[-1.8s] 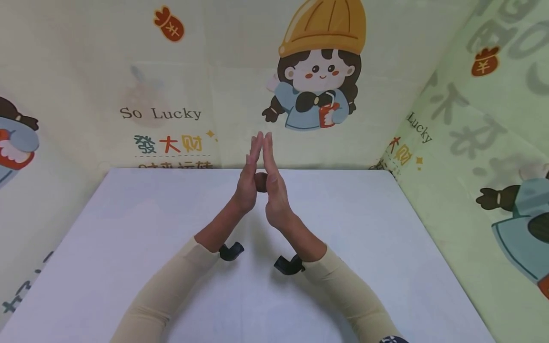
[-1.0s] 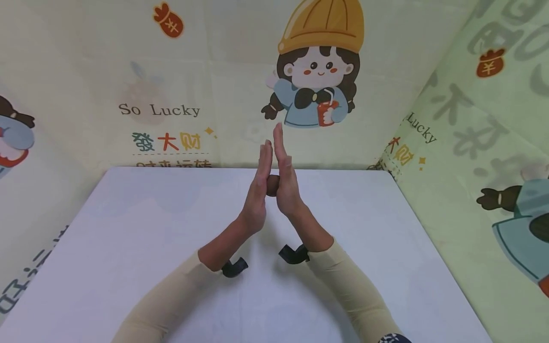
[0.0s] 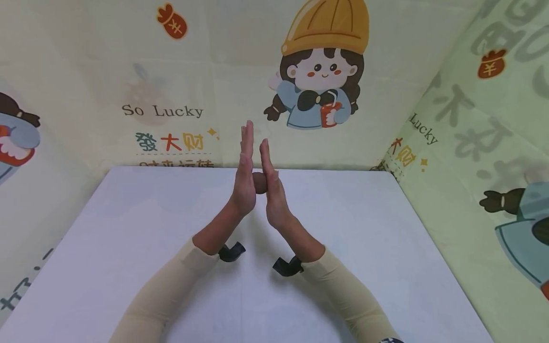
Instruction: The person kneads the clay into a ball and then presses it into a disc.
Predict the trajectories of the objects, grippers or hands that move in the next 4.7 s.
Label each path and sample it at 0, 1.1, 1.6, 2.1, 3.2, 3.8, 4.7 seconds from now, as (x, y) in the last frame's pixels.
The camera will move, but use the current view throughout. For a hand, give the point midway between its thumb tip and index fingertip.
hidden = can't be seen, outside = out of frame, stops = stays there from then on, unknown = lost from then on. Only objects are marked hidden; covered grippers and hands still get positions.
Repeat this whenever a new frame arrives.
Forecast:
brown clay lump: (260, 182) (262, 186) (263, 185) (249, 182) (263, 189) (267, 180) (252, 172)
left hand: (247, 136) (257, 152) (255, 152) (234, 129) (259, 154) (260, 152) (239, 126)
right hand: (267, 156) (266, 152) (269, 150) (258, 162) (267, 150) (275, 141) (260, 151)

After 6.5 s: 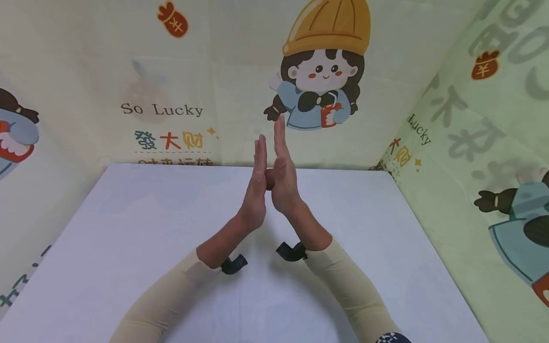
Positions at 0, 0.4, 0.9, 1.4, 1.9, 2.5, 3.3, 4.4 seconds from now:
brown clay lump: (269, 179) (267, 179) (257, 179) (254, 179) (254, 179) (259, 180) (269, 182) (255, 181)
left hand: (260, 154) (256, 148) (243, 133) (238, 126) (242, 129) (254, 142) (261, 154) (239, 135)
right hand: (278, 136) (277, 142) (267, 155) (262, 161) (257, 166) (263, 155) (277, 140) (264, 156)

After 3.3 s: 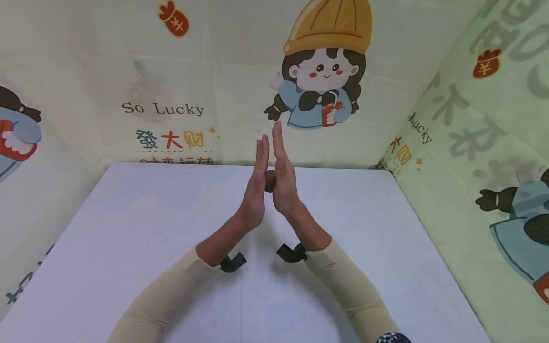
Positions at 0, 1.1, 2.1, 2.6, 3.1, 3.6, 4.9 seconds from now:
brown clay lump: (270, 181) (256, 180) (259, 178) (263, 180) (271, 180) (266, 181) (257, 183)
left hand: (263, 154) (241, 134) (255, 139) (261, 148) (263, 155) (256, 150) (254, 144)
right hand: (278, 139) (265, 155) (263, 152) (271, 145) (279, 137) (275, 145) (260, 160)

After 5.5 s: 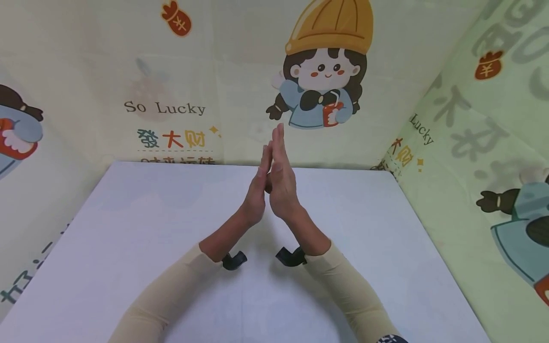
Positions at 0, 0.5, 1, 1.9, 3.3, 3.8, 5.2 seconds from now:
brown clay lump: (269, 184) (271, 180) (264, 176) (257, 182) (275, 179) (262, 178) (275, 182)
left hand: (266, 154) (265, 152) (254, 140) (253, 139) (266, 153) (251, 135) (270, 151)
right hand: (275, 143) (280, 141) (273, 145) (260, 164) (284, 139) (273, 150) (284, 141)

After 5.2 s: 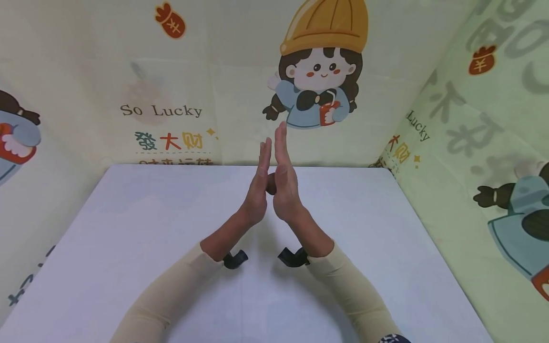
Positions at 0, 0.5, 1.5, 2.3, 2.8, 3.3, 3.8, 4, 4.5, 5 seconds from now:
left hand: (266, 153) (267, 155) (267, 155) (259, 167) (259, 177) (255, 192) (248, 192) (245, 193) (227, 193) (215, 192)
right hand: (279, 144) (280, 143) (272, 157) (271, 199) (272, 204) (267, 198) stops

